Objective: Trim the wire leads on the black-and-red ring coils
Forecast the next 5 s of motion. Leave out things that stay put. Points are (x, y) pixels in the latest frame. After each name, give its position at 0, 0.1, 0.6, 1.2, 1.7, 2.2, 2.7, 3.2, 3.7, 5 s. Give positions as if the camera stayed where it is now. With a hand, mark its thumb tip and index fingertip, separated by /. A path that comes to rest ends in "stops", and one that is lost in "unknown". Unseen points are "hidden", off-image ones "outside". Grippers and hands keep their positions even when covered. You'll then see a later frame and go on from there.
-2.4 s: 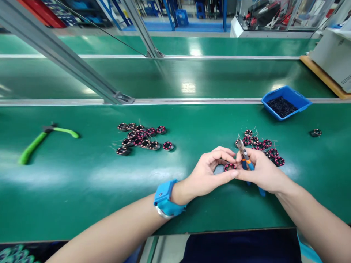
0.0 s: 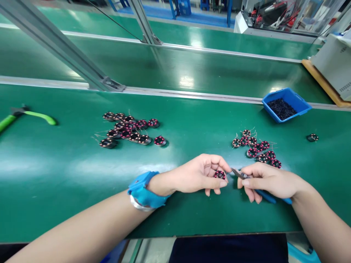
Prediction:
black-and-red ring coil: (220, 175) (220, 176) (220, 176) (220, 176) (222, 178) (222, 179) (222, 182) (225, 180) stops
left hand: (230, 188)/(231, 175) (231, 188)/(231, 176) (231, 189)/(232, 178) (231, 190)/(232, 177) (232, 191)/(232, 175) (231, 191)/(231, 177) (231, 195)/(229, 177) (235, 193)/(230, 177) stops

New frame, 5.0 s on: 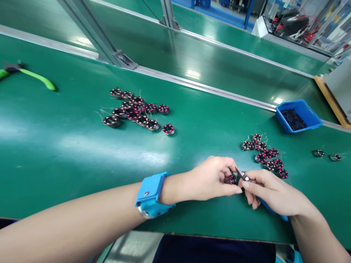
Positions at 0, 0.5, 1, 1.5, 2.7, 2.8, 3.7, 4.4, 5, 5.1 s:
blue-handled wire cutters: (249, 181) (249, 181) (249, 181) (255, 177) (268, 179) (268, 172) (270, 167) (287, 111) (299, 106) (309, 105)
black-and-red ring coil: (231, 180) (230, 180) (230, 180) (232, 181) (170, 127) stops
black-and-copper ring coil: (246, 145) (246, 145) (246, 145) (246, 145) (244, 149) (244, 162) (247, 183) (247, 173) (246, 169) (246, 168)
left hand: (244, 195)/(238, 180) (242, 195)/(238, 181) (242, 195)/(238, 181) (242, 194)/(236, 175) (248, 158)/(243, 150) (248, 171)/(243, 159) (251, 197)/(246, 178) (248, 187)/(242, 171) (248, 174)/(245, 165) (246, 168)/(246, 164)
right hand: (239, 184)/(247, 200) (239, 184)/(246, 199) (240, 184)/(248, 201) (247, 177)/(245, 189) (261, 180)/(257, 190) (257, 176)/(253, 179) (254, 171)/(257, 166) (288, 121)/(290, 116) (296, 113)/(296, 111) (296, 112)/(297, 110)

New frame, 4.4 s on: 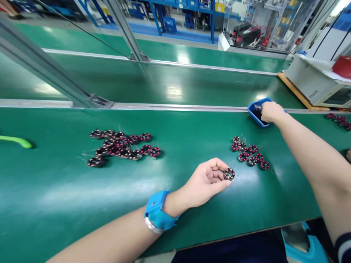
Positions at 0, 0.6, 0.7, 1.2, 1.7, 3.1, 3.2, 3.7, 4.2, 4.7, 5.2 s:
blue-handled wire cutters: (260, 109) (267, 103) (272, 101) (251, 157) (250, 156) (247, 170) (246, 170) (247, 173) (251, 174) (260, 156) (246, 161)
black-and-copper ring coil: (229, 174) (227, 171) (226, 170) (224, 171) (226, 171) (224, 173) (223, 173) (228, 176) (228, 180) (223, 166) (226, 168)
left hand: (234, 186)/(228, 173) (230, 174)/(230, 168) (227, 170)/(230, 166) (223, 166)/(232, 167) (224, 166)/(232, 167) (223, 165)/(228, 171) (224, 165)/(228, 172) (228, 170)/(229, 176) (227, 173)/(229, 179) (225, 169)/(221, 164) (231, 178)/(224, 166)
right hand: (263, 117)/(264, 112) (266, 109)/(267, 107) (264, 109)/(265, 107) (236, 155)/(240, 156) (235, 157)/(238, 156) (235, 167)/(238, 171) (236, 168)/(238, 173) (236, 171)/(238, 176) (235, 175)/(240, 180) (243, 160)/(244, 161) (229, 165)/(236, 163)

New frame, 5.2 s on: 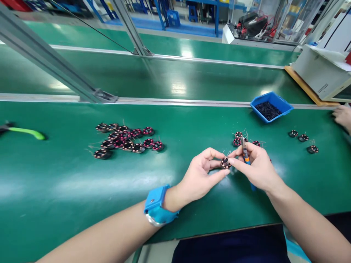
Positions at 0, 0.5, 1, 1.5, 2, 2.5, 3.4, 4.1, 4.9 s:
blue-handled wire cutters: (246, 156) (250, 153) (267, 149) (249, 168) (244, 171) (244, 171) (249, 168) (282, 146) (246, 165)
black-and-copper ring coil: (225, 163) (229, 168) (232, 174) (230, 171) (230, 173) (230, 173) (228, 172) (167, 146) (167, 146)
black-and-red ring coil: (236, 142) (236, 142) (236, 142) (236, 142) (236, 142) (236, 142) (236, 142) (236, 142) (223, 157)
left hand: (231, 173)/(224, 161) (234, 178)/(226, 158) (237, 187)/(229, 170) (235, 182)/(229, 165) (236, 182)/(232, 166) (236, 183)/(233, 166) (232, 180)/(231, 165) (232, 149)/(229, 138) (233, 164)/(223, 155)
right hand: (229, 160)/(236, 158) (234, 158)/(242, 155) (246, 151)/(253, 152) (239, 175)/(246, 186) (236, 177)/(244, 186) (236, 178)/(244, 187) (241, 173)/(247, 183) (273, 146)/(270, 154) (230, 173)/(234, 169)

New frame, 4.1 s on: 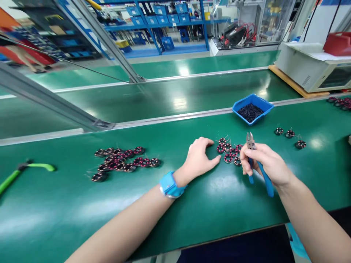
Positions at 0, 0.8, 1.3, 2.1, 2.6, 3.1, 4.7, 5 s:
blue-handled wire cutters: (252, 149) (227, 172) (225, 155) (227, 157) (222, 159) (217, 163) (257, 105) (250, 108)
black-and-red ring coil: (220, 149) (203, 167) (201, 174) (199, 176) (199, 176) (197, 173) (207, 172) (208, 172)
left hand: (218, 156)/(213, 146) (213, 173)/(203, 165) (210, 176)/(198, 176) (209, 176)/(196, 178) (208, 174)/(196, 178) (205, 171)/(192, 175) (212, 181)/(205, 168) (212, 182)/(205, 169)
right hand: (243, 151)/(243, 159) (211, 183)/(216, 178) (212, 161)/(219, 166) (212, 164)/(219, 170) (207, 165)/(214, 167) (203, 165)/(209, 167) (255, 112)/(255, 111) (251, 114)/(253, 110)

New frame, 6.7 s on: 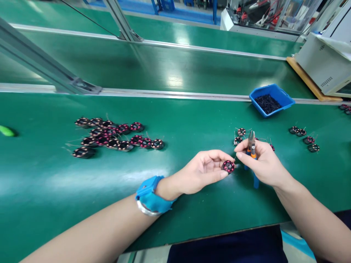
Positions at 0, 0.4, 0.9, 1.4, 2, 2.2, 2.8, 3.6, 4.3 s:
blue-handled wire cutters: (252, 150) (250, 151) (254, 163) (248, 165) (250, 168) (250, 170) (259, 154) (243, 167) (240, 174)
black-and-red ring coil: (228, 167) (228, 166) (228, 167) (229, 169) (230, 169) (230, 168) (221, 155) (216, 163) (216, 178)
left hand: (231, 177)/(236, 164) (231, 176)/(235, 163) (229, 177)/(233, 163) (230, 180)/(231, 166) (229, 180)/(230, 164) (228, 178)/(229, 159) (226, 164)/(225, 145) (230, 172)/(220, 159) (231, 194)/(227, 178)
right hand: (236, 154)/(236, 154) (235, 157)/(235, 158) (241, 161)/(238, 165) (238, 164)/(237, 168) (240, 168)/(237, 174) (240, 169)/(231, 169) (240, 157)/(234, 154) (231, 176)/(243, 180) (232, 187)/(248, 190)

